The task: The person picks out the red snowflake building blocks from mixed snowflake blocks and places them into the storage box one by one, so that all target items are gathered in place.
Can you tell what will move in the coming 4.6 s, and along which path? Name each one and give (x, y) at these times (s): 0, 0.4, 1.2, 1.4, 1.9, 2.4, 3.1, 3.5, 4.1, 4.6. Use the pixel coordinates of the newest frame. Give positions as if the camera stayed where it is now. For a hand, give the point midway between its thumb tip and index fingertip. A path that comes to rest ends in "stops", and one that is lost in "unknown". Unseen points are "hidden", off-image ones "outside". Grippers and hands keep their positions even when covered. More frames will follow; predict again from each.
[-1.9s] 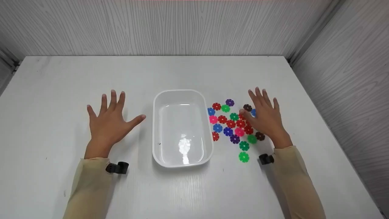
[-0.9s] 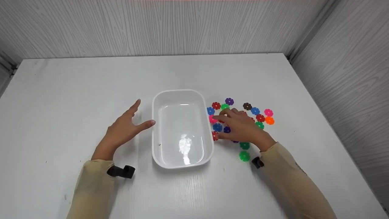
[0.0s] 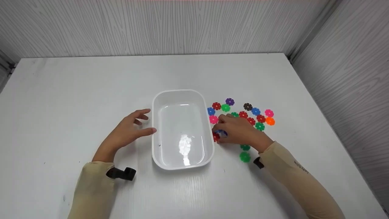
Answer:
red snowflake block: (216, 137) (216, 137) (215, 139) (216, 139) (217, 139) (224, 125) (209, 122) (200, 126) (189, 138) (189, 138)
right hand: (212, 135) (213, 136) (212, 137) (212, 138) (215, 138) (223, 126) (209, 122) (200, 126) (196, 125) (216, 111)

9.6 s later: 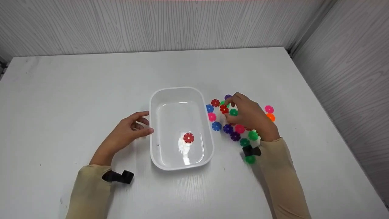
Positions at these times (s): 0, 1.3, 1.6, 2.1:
red snowflake block: (224, 109) (188, 140) (181, 149) (181, 149)
right hand: (222, 109) (188, 138) (184, 138) (209, 112)

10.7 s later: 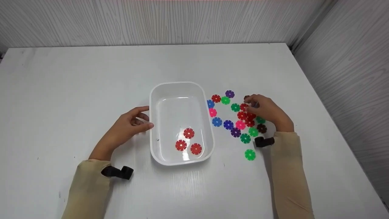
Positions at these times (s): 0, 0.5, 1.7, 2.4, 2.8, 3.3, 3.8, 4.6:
red snowflake block: (244, 107) (244, 107) (243, 107) (243, 108) (242, 108) (242, 108) (238, 102) (217, 108)
right hand: (243, 103) (242, 106) (242, 105) (242, 106) (241, 107) (241, 109) (238, 103) (215, 109)

